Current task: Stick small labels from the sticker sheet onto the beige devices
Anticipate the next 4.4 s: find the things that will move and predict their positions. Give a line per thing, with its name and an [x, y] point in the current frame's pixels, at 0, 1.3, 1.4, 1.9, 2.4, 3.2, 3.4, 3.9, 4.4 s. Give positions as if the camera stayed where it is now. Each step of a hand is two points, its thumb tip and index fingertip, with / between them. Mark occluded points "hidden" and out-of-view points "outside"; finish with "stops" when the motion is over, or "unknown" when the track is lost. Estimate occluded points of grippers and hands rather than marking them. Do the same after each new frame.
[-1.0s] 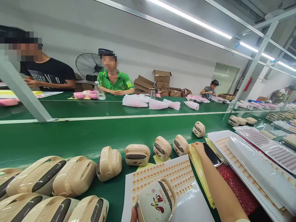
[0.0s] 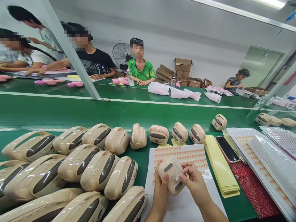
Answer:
beige device with handle: [172, 175] [166, 182] [167, 182] [164, 178] [168, 175] [167, 176] [168, 176] [169, 181] [175, 191]
left hand: [163, 171]/[161, 161] [154, 185]/[161, 173] [152, 182]/[162, 172] [147, 180]/[159, 168] [157, 175]/[165, 167] [157, 175]/[167, 165] [157, 175]/[166, 164] [155, 181]/[164, 171] [182, 210]/[166, 173]
right hand: [179, 174]/[180, 177] [194, 176]/[195, 175] [188, 161]/[187, 160] [180, 157]/[180, 161] [176, 173]/[178, 179] [174, 179]/[180, 159] [175, 174]/[175, 167] [180, 150]/[178, 149] [177, 165]/[180, 167]

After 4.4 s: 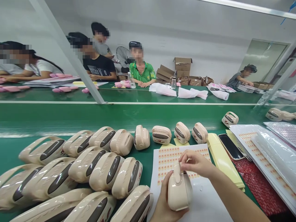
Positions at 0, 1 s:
left hand: [187, 208]/[170, 172] [184, 204]/[174, 177]
right hand: [180, 164]/[183, 166] [186, 191]/[182, 184]

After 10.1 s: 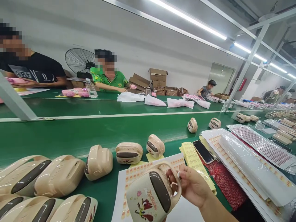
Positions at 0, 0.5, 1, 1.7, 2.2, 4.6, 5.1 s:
beige device with handle: [152, 194] [151, 197] [153, 197] [153, 195] [154, 195] [176, 141] [176, 141]
beige device with handle: [155, 146] [155, 146] [155, 146] [155, 146] [155, 146] hidden [149, 203]
left hand: [137, 192]/[158, 176] [137, 195]/[147, 179] [144, 190]/[142, 179] stops
right hand: [182, 172]/[183, 175] [170, 188]/[172, 189] [159, 194]/[162, 197] [158, 193]/[159, 198] [162, 191]/[160, 197] [185, 185]/[186, 173] [206, 182]/[207, 186]

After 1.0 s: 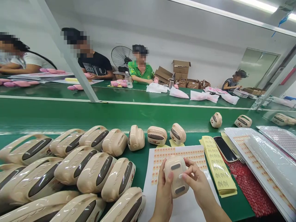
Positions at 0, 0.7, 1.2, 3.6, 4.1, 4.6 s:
beige device with handle: [176, 176] [175, 175] [176, 175] [197, 134] stops
beige device with handle: [178, 134] [178, 134] [178, 134] hidden [171, 180] [182, 180]
right hand: [182, 176]/[184, 179] [180, 175]/[181, 179] [183, 174]/[182, 179] [204, 175]/[205, 165] [224, 180]/[226, 183] [216, 181]/[217, 184]

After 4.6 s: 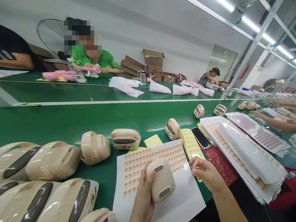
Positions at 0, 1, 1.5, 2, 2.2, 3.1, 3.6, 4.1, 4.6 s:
beige device with handle: [160, 179] [158, 178] [157, 144] [158, 134] [158, 131] stops
beige device with handle: [126, 139] [126, 139] [126, 139] [126, 139] [123, 140] [148, 182] [148, 182] [157, 178] [156, 178]
left hand: [153, 167]/[151, 161] [148, 169]/[151, 162] [152, 186]/[151, 166] [165, 189]/[166, 184] [163, 188]/[164, 183] [125, 181]/[133, 170] [133, 176]/[142, 167] [150, 167]/[148, 160] [149, 167]/[147, 161]
right hand: [191, 171]/[193, 173] [173, 167]/[171, 166] [169, 136]/[171, 126] unknown

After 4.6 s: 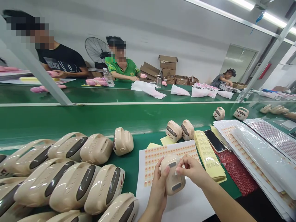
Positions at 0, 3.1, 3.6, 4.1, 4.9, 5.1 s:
beige device with handle: [173, 174] [140, 140] stops
beige device with handle: [119, 210] hidden hidden [158, 182] [171, 176] [171, 176]
right hand: [175, 171]/[178, 171] [196, 156]/[195, 150] [217, 160]/[219, 163] [221, 161]/[223, 167] [173, 173]/[178, 177] [174, 172]/[177, 175]

